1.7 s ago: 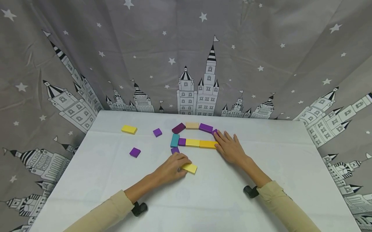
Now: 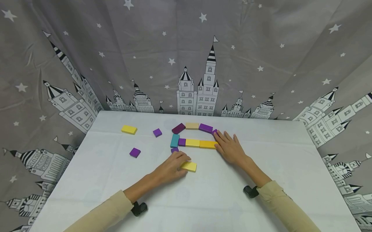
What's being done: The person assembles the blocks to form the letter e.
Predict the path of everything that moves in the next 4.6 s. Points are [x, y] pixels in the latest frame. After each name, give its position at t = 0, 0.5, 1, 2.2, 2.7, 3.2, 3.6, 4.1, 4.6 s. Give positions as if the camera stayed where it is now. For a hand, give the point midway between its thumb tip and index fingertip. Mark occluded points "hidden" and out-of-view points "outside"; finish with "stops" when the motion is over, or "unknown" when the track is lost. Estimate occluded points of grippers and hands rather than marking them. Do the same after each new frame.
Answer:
yellow rectangular block: [129, 130] [129, 130] [129, 130] [132, 129] [144, 131] [163, 140] [178, 151] [194, 163] [203, 169]
left hand: [181, 165] [159, 145] [130, 132] [123, 129] [136, 131] [155, 140] [171, 151] [188, 163] [196, 169]

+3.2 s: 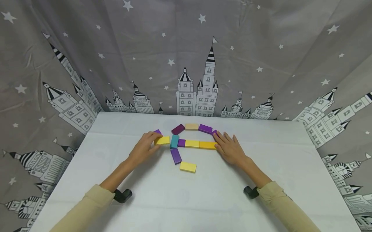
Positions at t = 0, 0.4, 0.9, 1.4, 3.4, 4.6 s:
yellow rectangular block: [162, 140] [178, 152] [194, 164] [203, 169] stops
left hand: [155, 141] [171, 152] [187, 164] [196, 169] [198, 170] [138, 151]

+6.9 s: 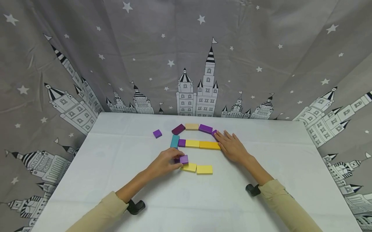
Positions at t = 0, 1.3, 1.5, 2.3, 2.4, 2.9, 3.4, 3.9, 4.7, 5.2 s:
small purple square block: [184, 159] [213, 168] [215, 168] stops
left hand: [177, 161] [206, 168] [208, 168] [210, 170] [210, 170] [210, 169] [209, 169] [204, 161] [161, 135] [150, 133]

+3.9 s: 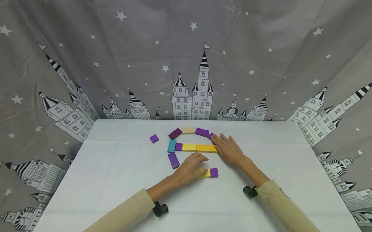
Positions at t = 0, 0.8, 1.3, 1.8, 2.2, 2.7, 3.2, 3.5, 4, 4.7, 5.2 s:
small purple square block: [154, 139] [154, 138] [154, 138] [157, 138] [178, 145] [204, 159] [216, 166] [219, 168] [221, 169] stops
left hand: [201, 164] [157, 140] [146, 138] [150, 139] [170, 146] [196, 160] [208, 167] [211, 168] [213, 170] stops

